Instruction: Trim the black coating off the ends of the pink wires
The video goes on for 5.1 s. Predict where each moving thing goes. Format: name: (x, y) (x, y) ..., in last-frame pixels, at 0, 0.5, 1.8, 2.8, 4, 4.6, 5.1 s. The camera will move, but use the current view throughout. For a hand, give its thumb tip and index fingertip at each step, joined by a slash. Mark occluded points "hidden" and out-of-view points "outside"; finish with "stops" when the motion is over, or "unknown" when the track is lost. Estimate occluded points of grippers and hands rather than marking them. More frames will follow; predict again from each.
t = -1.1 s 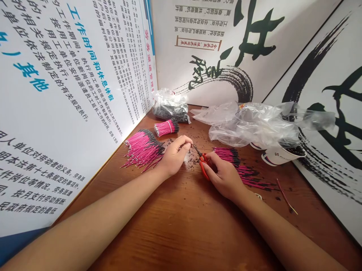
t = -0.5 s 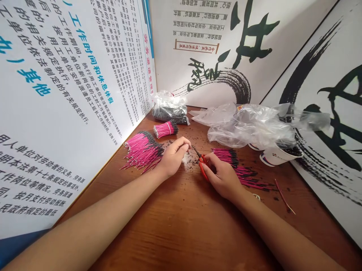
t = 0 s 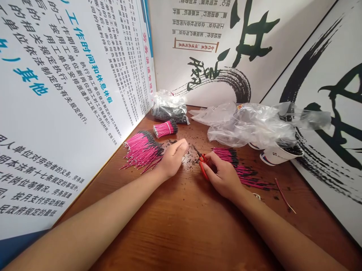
red-handled cutters: (202, 161) (202, 161) (203, 162) (202, 163) (234, 148) (226, 151) (224, 150)
pink wire with black tip: (184, 147) (176, 144) (190, 148) (189, 147) hidden hidden hidden
left hand: (188, 142)/(183, 153) (188, 144)/(183, 155) (190, 146)/(194, 152) (191, 146)/(194, 153) (218, 177)/(217, 175) (215, 171)/(215, 169) (211, 175)/(211, 172)
right hand: (201, 163)/(203, 164) (201, 163)/(202, 165) (203, 164)/(200, 155) (202, 165)/(199, 157) (232, 149)/(234, 141) (224, 150)/(225, 143) (225, 150)/(224, 143)

